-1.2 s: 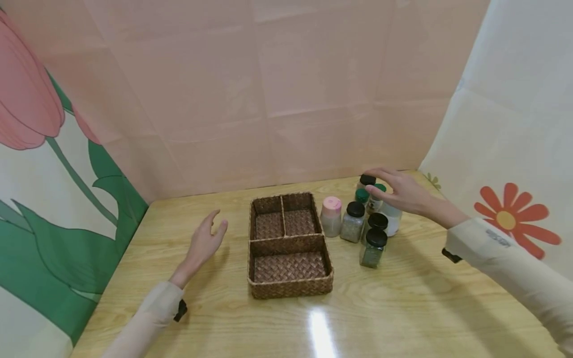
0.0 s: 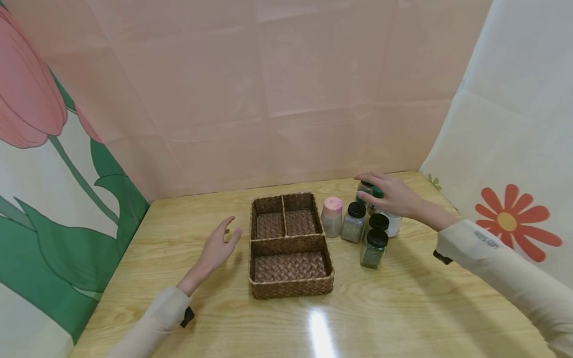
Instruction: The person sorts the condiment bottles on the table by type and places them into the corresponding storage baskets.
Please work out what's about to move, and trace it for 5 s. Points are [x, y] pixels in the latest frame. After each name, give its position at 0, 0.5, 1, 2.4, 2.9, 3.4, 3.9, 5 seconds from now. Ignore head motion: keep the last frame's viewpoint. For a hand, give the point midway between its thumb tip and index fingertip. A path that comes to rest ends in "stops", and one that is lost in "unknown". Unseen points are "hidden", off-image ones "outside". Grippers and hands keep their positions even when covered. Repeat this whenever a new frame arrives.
left hand: [253, 222] [256, 224] [260, 226] [266, 231] stops
right hand: [371, 187] [366, 187] [362, 190] [349, 200] [346, 201] [344, 201] [343, 206] [341, 206]

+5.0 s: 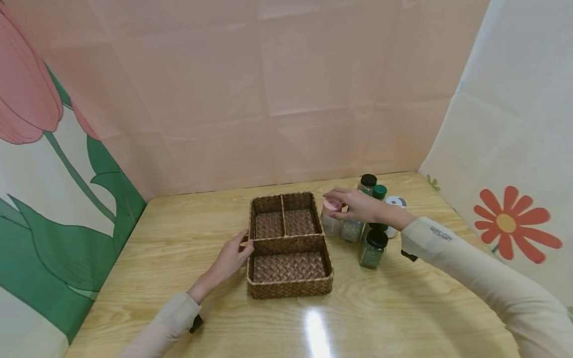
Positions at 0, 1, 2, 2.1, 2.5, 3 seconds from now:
pink-capped clear shaker bottle: [331, 218] [332, 217] [332, 209] [332, 208] [334, 204] [333, 199]
right hand: [341, 206] [341, 205] [344, 193] [345, 192] [346, 189] [345, 183]

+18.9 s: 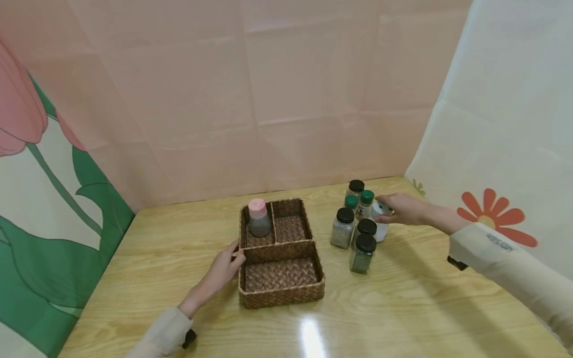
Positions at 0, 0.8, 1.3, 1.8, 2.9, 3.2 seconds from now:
white salt shaker: [380, 222] [379, 221] [379, 222] [380, 222] [387, 214] [387, 206]
right hand: [390, 209] [389, 210] [388, 212] [390, 211] [400, 203] [399, 197]

